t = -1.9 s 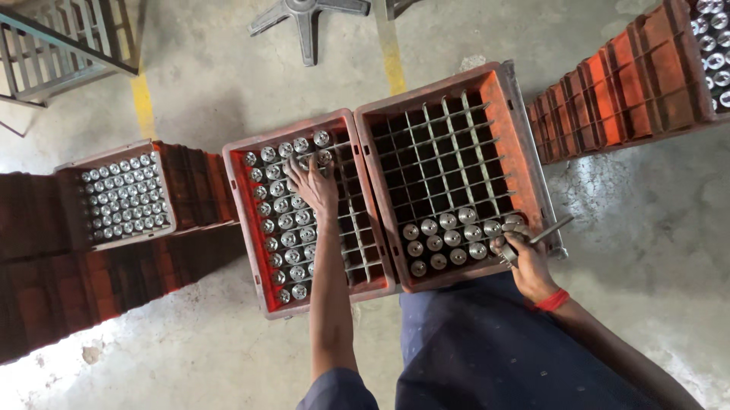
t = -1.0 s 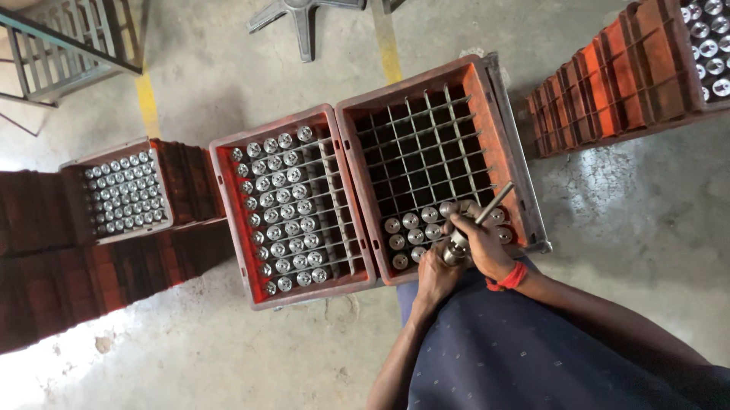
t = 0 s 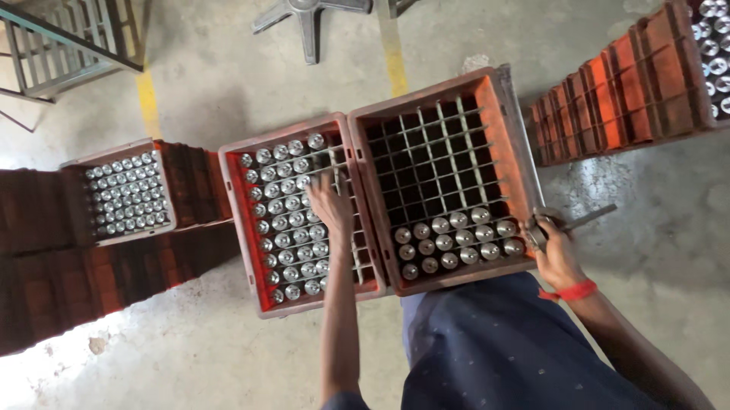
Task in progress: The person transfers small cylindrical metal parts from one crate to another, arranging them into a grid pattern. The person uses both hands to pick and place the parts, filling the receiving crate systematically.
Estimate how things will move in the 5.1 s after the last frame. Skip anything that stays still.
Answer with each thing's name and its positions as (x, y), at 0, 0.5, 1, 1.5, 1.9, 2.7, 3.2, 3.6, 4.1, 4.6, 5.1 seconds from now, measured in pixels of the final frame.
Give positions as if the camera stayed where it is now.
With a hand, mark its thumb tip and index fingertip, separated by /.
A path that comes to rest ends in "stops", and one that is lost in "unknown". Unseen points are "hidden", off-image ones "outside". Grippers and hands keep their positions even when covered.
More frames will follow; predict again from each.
metal gauge tool with rod handle: (561, 228) (535, 260) (483, 227) (536, 208) (564, 219) (513, 242) (480, 233) (508, 226) (501, 217) (506, 228) (500, 242)
shiny metal cylinder: (316, 141) (299, 163) (440, 257) (480, 244) (503, 210) stops
shiny metal cylinder: (323, 284) (323, 284) (323, 284) (323, 284) (323, 284) (312, 293) (439, 265) (461, 257) (455, 255) (398, 221) (398, 221)
shiny metal cylinder: (322, 268) (322, 268) (322, 268) (322, 268) (322, 268) (322, 268) (322, 268) (322, 268) (322, 268) (322, 268) (313, 285)
left hand: (340, 169)/(331, 165) (314, 145)/(299, 142) (443, 262)/(444, 249) (497, 254)/(476, 233) (481, 252)/(483, 242) (328, 299)/(313, 298) (453, 268)/(442, 256) (474, 264)/(463, 248) (470, 263)/(450, 246) (367, 253)/(362, 244) (318, 288)/(298, 283)
right hand: (536, 214)/(531, 215) (513, 249)/(509, 244) (460, 225)/(457, 221) (510, 200)/(507, 194) (541, 208)/(537, 201) (489, 237)/(485, 235) (457, 235)/(454, 233) (483, 221)/(481, 221) (478, 215)/(472, 211) (484, 223)/(480, 220) (476, 238)/(472, 237)

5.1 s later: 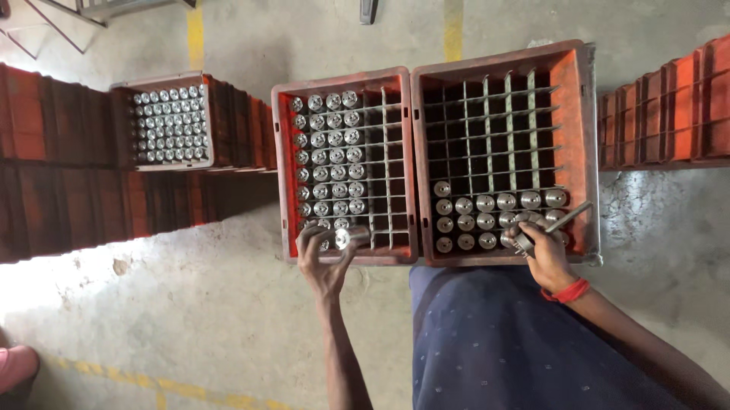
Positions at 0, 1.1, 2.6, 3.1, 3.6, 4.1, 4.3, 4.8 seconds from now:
metal gauge tool with rod handle: (547, 230) (599, 193) (534, 227) (563, 211) (598, 203) (544, 225) (548, 235) (537, 215)
shiny metal cylinder: (348, 238) (471, 205) (462, 190) stops
shiny metal cylinder: (357, 206) (357, 206) (490, 252) (519, 241) (481, 188) stops
shiny metal cylinder: (356, 189) (356, 189) (356, 189) (356, 189) (356, 189) (354, 193) (342, 206) (486, 249)
left hand: (354, 241)/(335, 233) (479, 211)/(463, 188) (511, 258)/(502, 242) (541, 255)/(528, 233) (477, 208)/(481, 191) (367, 196)/(351, 182) (361, 211)/(338, 199) (498, 253)/(492, 242)
right hand: (521, 222)/(517, 220) (570, 180)/(562, 177) (507, 219)/(503, 217) (533, 208)/(530, 204) (569, 191)/(568, 184) (519, 220)/(518, 217) (521, 229)/(518, 225) (511, 210)/(508, 205)

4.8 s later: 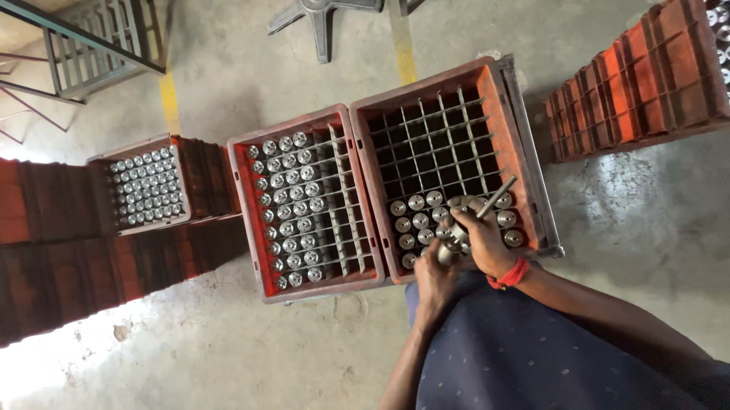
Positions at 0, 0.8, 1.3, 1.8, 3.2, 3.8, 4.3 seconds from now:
metal gauge tool with rod handle: (479, 215) (545, 205) (512, 227) (480, 222) (525, 227) (481, 224) (500, 214)
shiny metal cylinder: (447, 254) (454, 193) stops
shiny metal cylinder: (316, 205) (316, 205) (313, 208) (410, 237) (473, 187) stops
shiny metal cylinder: (311, 189) (311, 189) (311, 189) (311, 189) (308, 192) (408, 233) (478, 246)
left hand: (454, 257)/(447, 247) (442, 212)/(446, 199) (327, 209)/(310, 200) (424, 239)/(420, 234) (319, 185)/(300, 181) (418, 233)/(415, 237) (494, 258)/(482, 245)
right hand: (455, 214)/(452, 210) (516, 199)/(513, 190) (489, 222)/(485, 219) (458, 222)/(457, 217) (502, 221)/(499, 217) (460, 221)/(457, 215) (476, 214)/(472, 211)

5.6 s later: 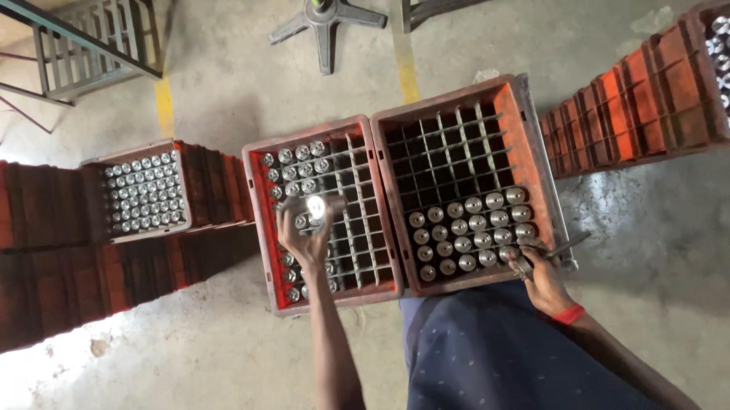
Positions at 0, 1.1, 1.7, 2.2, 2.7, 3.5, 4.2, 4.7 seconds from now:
metal gauge tool with rod handle: (546, 255) (546, 206) (539, 248) (525, 255) (494, 230) (541, 212) (539, 259) (492, 225)
shiny metal cylinder: (321, 206) (417, 209) (411, 201) stops
shiny metal cylinder: (322, 165) (322, 165) (321, 167) (327, 204) (465, 262) (405, 186) stops
shiny metal cylinder: (317, 148) (317, 148) (317, 148) (317, 148) (317, 148) (317, 148) (312, 153) (425, 241)
left hand: (334, 205)/(309, 198) (423, 223)/(411, 199) (328, 171)/(306, 159) (337, 196)/(325, 190) (477, 266)/(467, 254) (403, 193)/(410, 176) (326, 150)/(305, 145) (439, 244)/(437, 242)
right hand: (521, 245)/(518, 240) (520, 201)/(517, 196) (511, 253)/(510, 240) (506, 248)/(503, 242) (471, 227)/(469, 226) (518, 203)/(514, 199) (509, 258)/(505, 244) (467, 223)/(465, 220)

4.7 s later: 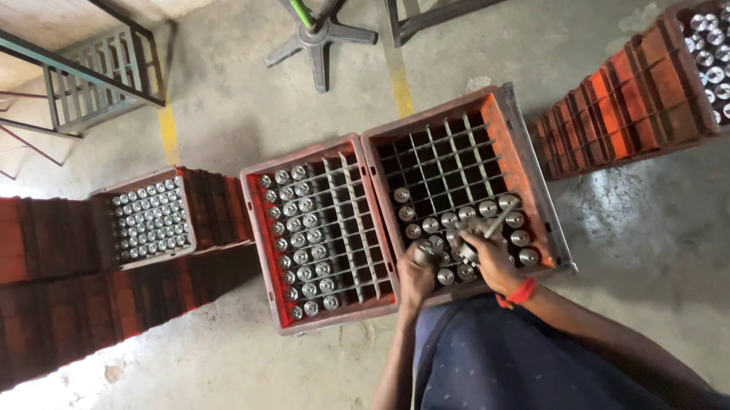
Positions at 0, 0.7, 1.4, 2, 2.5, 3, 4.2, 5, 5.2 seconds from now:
metal gauge tool with rod handle: (487, 233) (498, 226) (538, 229) (512, 244) (485, 239) (541, 210) (546, 247) (487, 245) (488, 237)
shiny metal cylinder: (423, 253) (479, 259) (397, 182) stops
shiny metal cylinder: (331, 302) (331, 302) (331, 302) (314, 298) (459, 275) (446, 235) (390, 164) stops
shiny metal cylinder: (326, 286) (326, 286) (326, 286) (326, 286) (326, 286) (326, 286) hidden (396, 268) (458, 274)
left hand: (437, 255)/(434, 254) (496, 273)/(482, 262) (386, 221)/(385, 208) (321, 300)/(305, 298) (468, 281)/(460, 264) (463, 236)/(441, 217) (347, 282)/(339, 269) (408, 267)/(410, 264) (471, 277)/(462, 269)
right hand: (462, 233)/(461, 230) (474, 227)/(470, 223) (515, 220)/(510, 218) (488, 242)/(484, 239) (463, 238)/(460, 233) (517, 199)/(513, 196) (523, 244)/(519, 237) (466, 246)/(461, 239) (467, 235)/(464, 231)

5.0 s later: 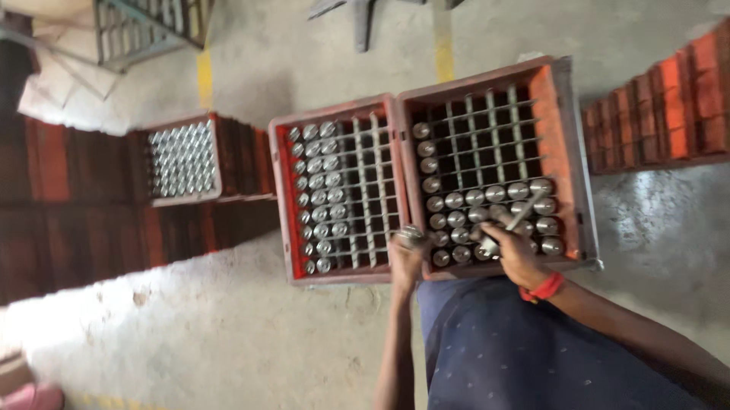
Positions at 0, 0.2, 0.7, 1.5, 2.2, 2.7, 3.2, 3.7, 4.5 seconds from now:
metal gauge tool with rod handle: (510, 227) (512, 218) (575, 205) (565, 242) (513, 231) (533, 226) (581, 213) (543, 234) (518, 222)
shiny metal cylinder: (411, 237) (472, 252) (479, 225) (419, 112) stops
shiny metal cylinder: (339, 229) (339, 229) (339, 229) (339, 230) (434, 245) (507, 255) (448, 183) stops
shiny metal cylinder: (338, 212) (338, 212) (338, 212) (338, 212) (338, 212) (338, 212) (338, 212) (337, 212) (489, 254)
left hand: (423, 238)/(426, 234) (487, 256)/(479, 247) (498, 234)/(479, 213) (357, 232)/(342, 226) (451, 242)/(439, 242) (525, 268)/(516, 253) (441, 203)/(451, 175) (347, 213)/(330, 203) (497, 262)/(488, 247)
right hand: (487, 225)/(482, 217) (490, 213)/(488, 209) (553, 217)/(539, 198) (539, 228)/(534, 227) (491, 232)/(485, 227) (506, 226)/(500, 222) (558, 203)/(552, 197) (519, 230)/(516, 228) (495, 218)/(493, 215)

